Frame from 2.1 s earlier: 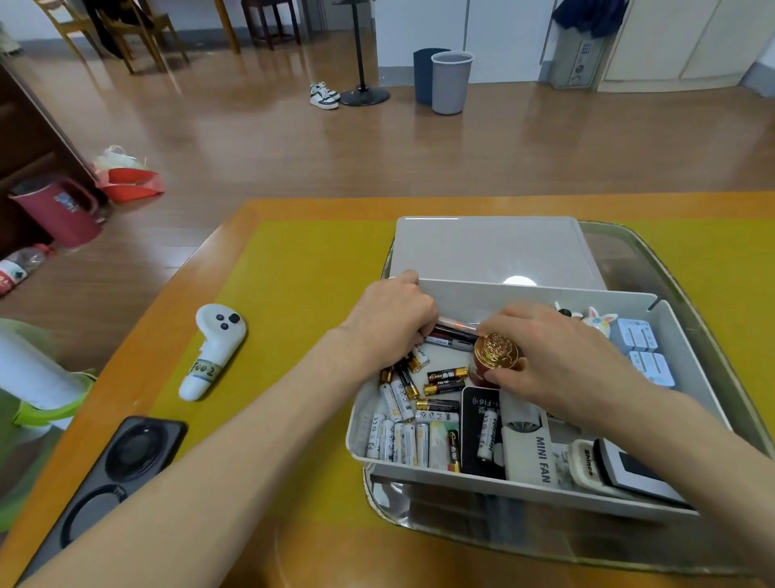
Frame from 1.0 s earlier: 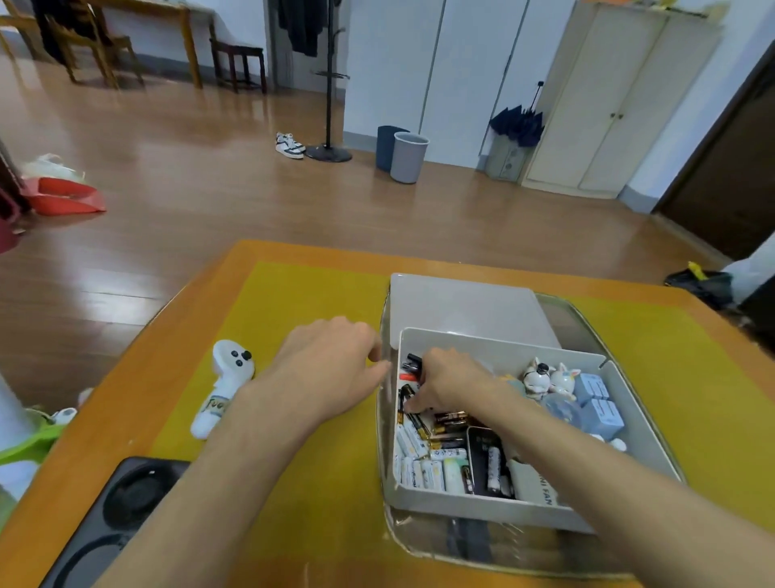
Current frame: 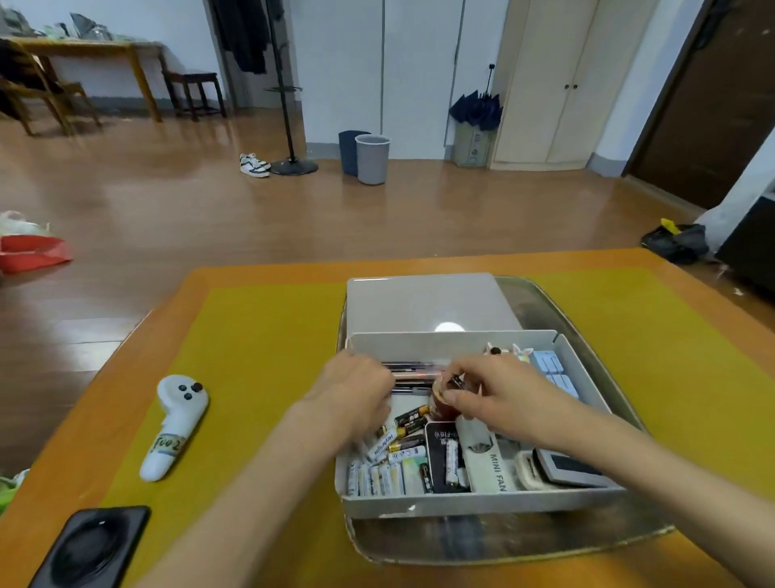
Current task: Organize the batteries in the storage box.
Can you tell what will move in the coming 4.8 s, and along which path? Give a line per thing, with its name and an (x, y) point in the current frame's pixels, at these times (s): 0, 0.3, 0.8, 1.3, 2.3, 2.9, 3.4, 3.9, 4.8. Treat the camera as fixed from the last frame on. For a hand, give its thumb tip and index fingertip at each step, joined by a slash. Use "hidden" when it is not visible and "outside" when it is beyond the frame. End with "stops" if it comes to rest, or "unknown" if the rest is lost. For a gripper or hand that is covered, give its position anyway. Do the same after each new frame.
green and white eraser: (412, 478) (412, 478) (412, 478) (412, 478) (412, 478) (415, 474) (510, 389) (512, 421) (525, 438)
left hand: (386, 392)/(381, 396) (395, 418)/(389, 409) (354, 415)/(367, 392) (384, 423)/(380, 389) (387, 399)/(377, 391) (386, 396)/(380, 389) (435, 421)/(421, 423) (472, 475)/(455, 446) (445, 454)/(451, 448)
right hand: (443, 390)/(441, 390) (440, 394)/(441, 392) (433, 380)/(430, 371) (435, 377)/(432, 372) (412, 455)/(423, 444) (403, 482)/(406, 457) (505, 367)/(501, 369) (510, 402)/(499, 395) (527, 439)/(501, 424)

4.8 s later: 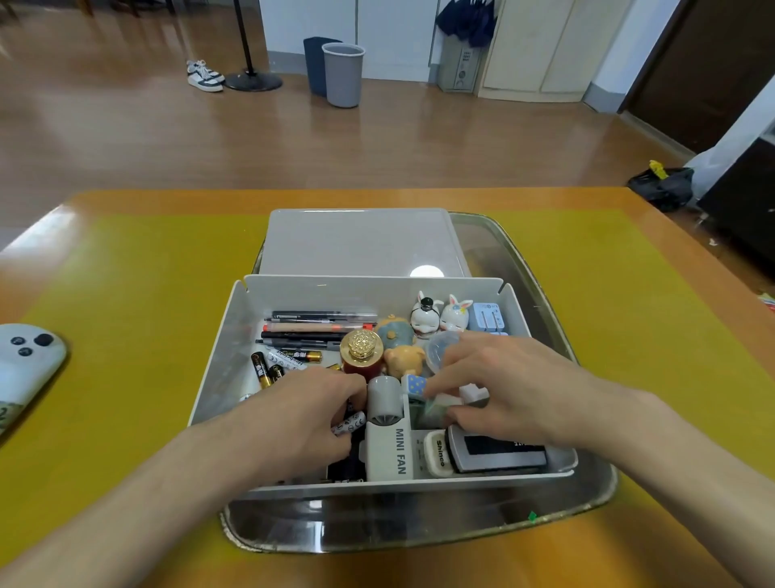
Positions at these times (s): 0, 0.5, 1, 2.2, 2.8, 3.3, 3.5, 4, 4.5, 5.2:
white battery: (349, 424) (348, 419) (349, 419) (348, 440) (348, 440) (333, 391) (326, 371) (317, 450) (316, 462) (316, 462)
left hand: (348, 425)/(355, 417) (348, 420)/(358, 409) (348, 422)/(357, 407) (352, 408)/(344, 397) (286, 369)/(279, 367) (286, 430)/(271, 417) (292, 453)/(266, 426) (279, 454)/(276, 427) (277, 440)/(281, 429) (284, 441)/(312, 428)
right hand: (442, 412)/(415, 391) (459, 417)/(456, 412) (454, 409)/(435, 407) (430, 413)/(427, 402) (331, 404)/(326, 398) (317, 439)/(318, 428) (318, 373)/(318, 373) (287, 425)/(302, 403) (303, 445)/(299, 437) (338, 462)/(328, 463)

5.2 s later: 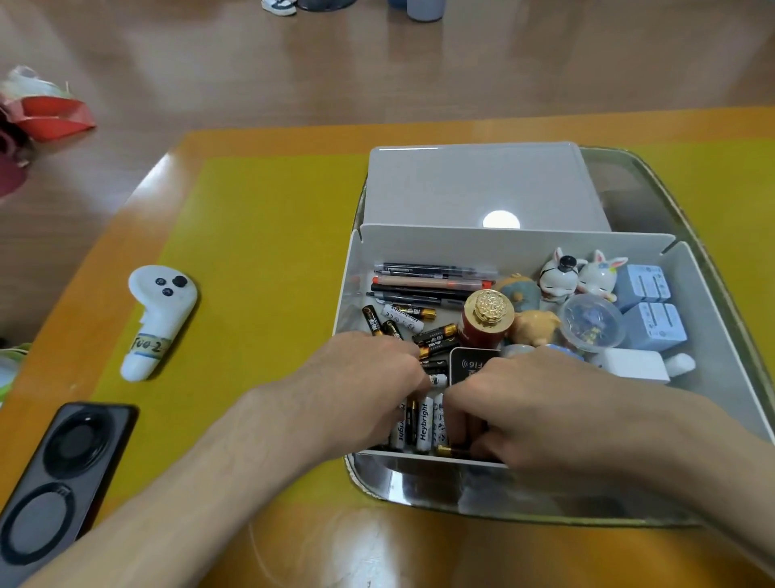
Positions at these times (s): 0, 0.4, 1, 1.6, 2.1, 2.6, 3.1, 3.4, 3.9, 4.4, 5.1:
black and gold battery: (452, 452) (476, 367) (476, 355) (433, 366) (439, 343) (425, 382) (443, 390) (440, 384) (438, 367) (494, 360) (413, 370)
left hand: (406, 401)/(432, 390) (423, 409)/(419, 381) (425, 429)/(415, 398) (346, 269)/(364, 293) (369, 241)/(334, 261) (387, 374)/(390, 362) (371, 388)/(374, 380) (361, 380)/(378, 386) (401, 310)/(423, 312) (411, 348)/(452, 329) (382, 374)/(370, 355)
right hand: (470, 433)/(458, 432) (483, 362)/(438, 354) (477, 362)/(453, 346) (405, 382)/(414, 374) (398, 365)/(422, 364) (386, 393)/(401, 372) (417, 387)/(402, 384) (411, 384)/(400, 376) (413, 370)/(407, 367) (465, 363)/(464, 342) (420, 360)/(417, 344)

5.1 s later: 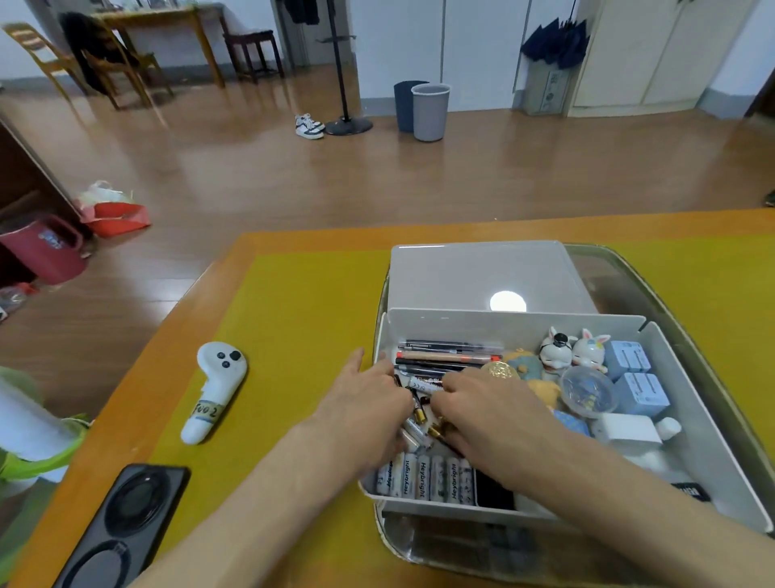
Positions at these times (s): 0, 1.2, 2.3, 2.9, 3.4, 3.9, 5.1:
black and gold battery: (436, 433) (455, 443) hidden hidden (437, 425) (450, 420) (458, 431)
left hand: (409, 437)/(398, 420) (431, 431)/(407, 420) (395, 405)/(404, 401) (435, 436)/(411, 404) (413, 390)/(418, 387) (413, 394)/(409, 380) (444, 456)/(445, 412)
right hand: (442, 424)/(438, 410) (447, 433)/(450, 425) (412, 430)/(410, 400) (439, 436)/(445, 429) (435, 434)/(426, 413) (462, 413)/(455, 411) (483, 427)/(490, 427)

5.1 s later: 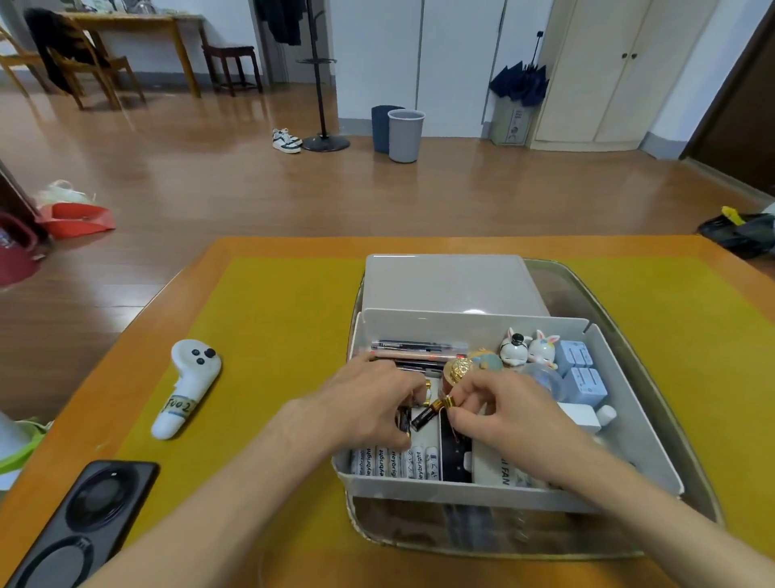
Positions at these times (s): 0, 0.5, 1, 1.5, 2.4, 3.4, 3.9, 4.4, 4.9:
black and gold battery: (426, 415) (431, 414) (480, 401) (469, 414) (428, 431) stops
white battery: (410, 389) (410, 389) (410, 389) (410, 389) (410, 389) (410, 389) (410, 389) (428, 393) (420, 388)
left hand: (413, 443)/(414, 403) (411, 435)/(412, 406) (442, 407)/(432, 401) (424, 401)/(419, 412) (381, 370)/(384, 379) (363, 360)/(373, 355) (372, 367)/(383, 358) (430, 391)/(421, 377) (422, 394)/(405, 379)
right hand: (449, 413)/(455, 413) (449, 405)/(439, 398) (479, 405)/(476, 396) (458, 409)/(464, 398) (429, 403)/(435, 403) (397, 381)/(391, 387) (439, 367)/(448, 365) (481, 367)/(469, 361) (443, 394)/(458, 385)

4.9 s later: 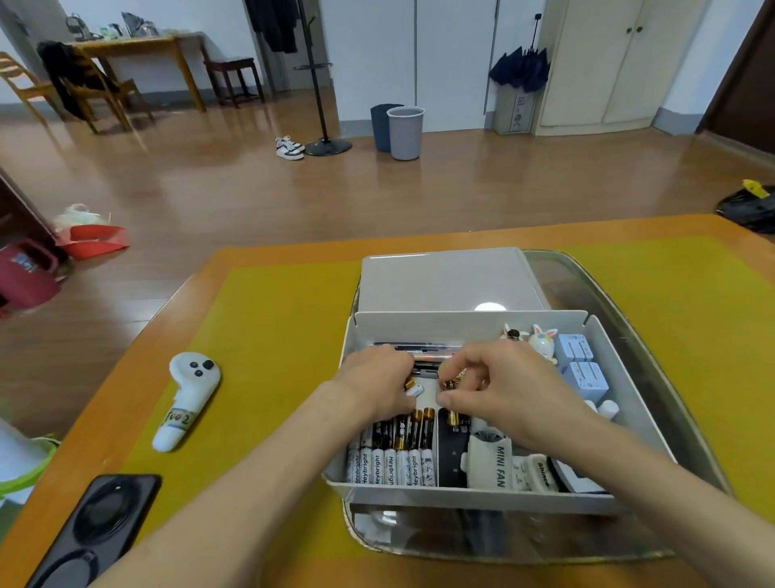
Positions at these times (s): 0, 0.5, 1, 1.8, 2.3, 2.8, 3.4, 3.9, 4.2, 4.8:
white battery: (414, 390) (408, 389) (402, 388) (398, 397) (413, 368) (430, 334) (429, 338) (448, 318) (444, 335) (435, 358)
black and gold battery: (374, 387) (374, 387) (374, 387) (374, 387) (374, 387) (374, 387) (384, 371) (399, 379) (392, 390) (378, 396)
left hand: (418, 396)/(401, 381) (402, 397)/(405, 393) (405, 394)/(410, 379) (382, 346)/(395, 347) (361, 368)/(370, 368) (376, 384)/(379, 380) (395, 380)/(395, 369) (400, 379)/(409, 373) (378, 379)/(399, 383) (382, 376)/(391, 384)
right hand: (434, 397)/(447, 386) (408, 410)/(424, 393) (441, 405)/(441, 408) (421, 411)/(410, 404) (405, 388)/(400, 385) (429, 341)/(407, 316) (424, 346)/(416, 325) (451, 326)/(436, 311) (449, 333)/(430, 326) (433, 354)/(421, 350)

